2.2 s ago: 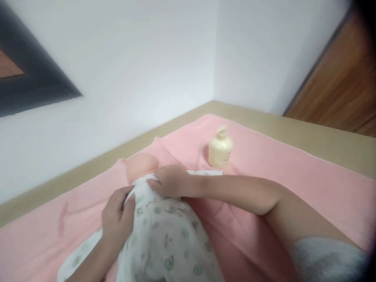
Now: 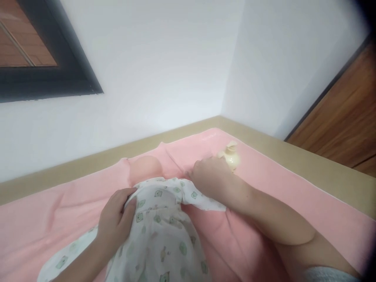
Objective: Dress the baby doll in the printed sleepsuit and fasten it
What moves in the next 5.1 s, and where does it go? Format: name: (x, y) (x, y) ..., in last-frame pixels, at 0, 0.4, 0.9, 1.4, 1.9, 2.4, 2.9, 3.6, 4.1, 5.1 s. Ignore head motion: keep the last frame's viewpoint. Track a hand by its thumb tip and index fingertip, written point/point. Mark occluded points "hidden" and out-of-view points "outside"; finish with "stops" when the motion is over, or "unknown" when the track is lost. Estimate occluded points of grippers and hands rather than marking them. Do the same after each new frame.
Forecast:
baby doll in printed sleepsuit: (157, 219) (157, 219) (157, 219) (156, 217) (156, 216) (157, 218) (154, 221) (152, 226) (154, 225) (151, 239)
right hand: (194, 187)/(203, 189) (191, 192)/(200, 192) (196, 188)/(204, 188) (198, 187)/(203, 183) (189, 179)/(197, 182) (186, 182)/(195, 188) (155, 192)/(165, 190) (155, 192)/(168, 194) (156, 193)/(168, 192) (160, 198)/(159, 195)

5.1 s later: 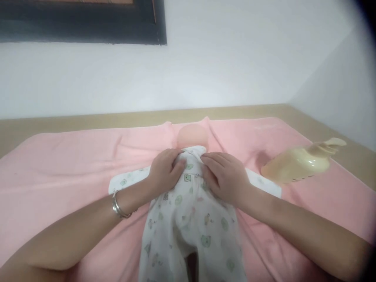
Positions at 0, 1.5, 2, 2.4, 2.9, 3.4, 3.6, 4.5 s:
baby doll in printed sleepsuit: (190, 194) (188, 198) (186, 201) (176, 200) (179, 191) (178, 192) (177, 192) (169, 195)
left hand: (184, 158)/(185, 156) (190, 162)/(176, 170) (190, 171)/(174, 177) (181, 159)/(164, 172) (180, 152)/(171, 163) (180, 152)/(172, 161) (179, 151)/(172, 160) (175, 145)/(171, 158)
right hand: (205, 164)/(202, 161) (198, 157)/(209, 168) (201, 161)/(205, 167) (190, 152)/(199, 162) (192, 148)/(194, 160) (204, 178)/(211, 185) (212, 182)/(221, 184) (175, 208)/(166, 168)

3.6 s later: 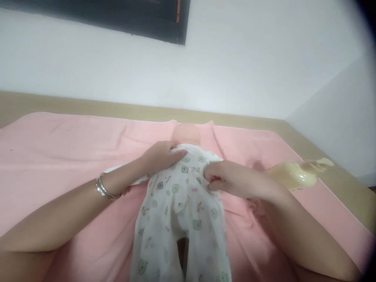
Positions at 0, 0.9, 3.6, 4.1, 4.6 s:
baby doll in printed sleepsuit: (183, 188) (178, 190) (183, 218) stops
left hand: (186, 151)/(176, 158) (181, 144)/(175, 156) unknown
right hand: (213, 183)/(222, 186) (179, 203)/(174, 164) (339, 112)/(345, 80) unknown

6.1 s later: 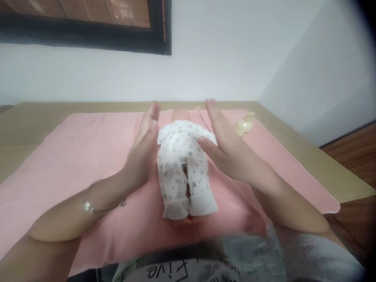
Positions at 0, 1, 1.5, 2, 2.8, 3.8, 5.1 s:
baby doll in printed sleepsuit: (183, 150) (183, 150) (183, 150) (177, 141) (178, 142) stops
left hand: (150, 117)/(155, 102) (186, 112)/(183, 100) unknown
right hand: (204, 139)/(210, 98) (185, 107)/(176, 102) (176, 109)/(175, 95) (174, 135)/(166, 124) (174, 139)/(166, 132) (172, 143)/(166, 137) (180, 124)/(176, 122)

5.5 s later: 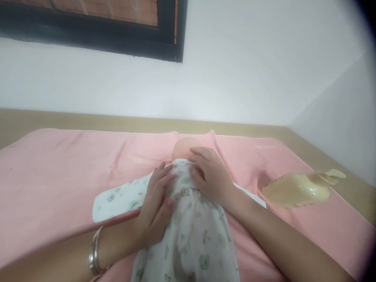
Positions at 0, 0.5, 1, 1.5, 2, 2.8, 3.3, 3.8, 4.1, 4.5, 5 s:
baby doll in printed sleepsuit: (186, 210) (186, 211) (185, 205) (183, 202) (185, 203) (187, 203) (189, 205) (186, 207) (188, 208) (186, 208) (184, 207)
left hand: (172, 196)/(178, 174) (174, 198)/(177, 173) (188, 169)/(183, 175) (181, 169)/(175, 181) (184, 165)/(184, 177) (185, 164)/(184, 172) (185, 169)/(179, 179) (183, 167)/(177, 183) (182, 168)/(177, 181) (181, 168)/(176, 181) (178, 170)/(175, 182)
right hand: (194, 168)/(188, 163) (190, 178)/(186, 168) (194, 170)/(200, 180) (194, 167)/(196, 179) (192, 167)/(199, 182) (193, 163)/(198, 176) (197, 167)/(201, 182) (199, 172)/(201, 179) (198, 174)/(202, 183) (200, 175)/(203, 185) (194, 179)/(198, 182)

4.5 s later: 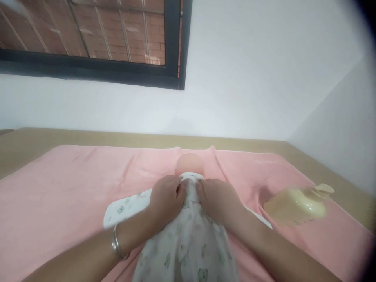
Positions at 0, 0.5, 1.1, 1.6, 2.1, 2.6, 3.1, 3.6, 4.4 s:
right hand: (201, 188)/(204, 197) (196, 190)/(200, 195) (197, 179)/(201, 194) (197, 179)/(203, 194) (197, 179)/(202, 193) (197, 178)/(201, 193) (197, 179)/(203, 198) (195, 182)/(201, 198) (199, 181)/(206, 197)

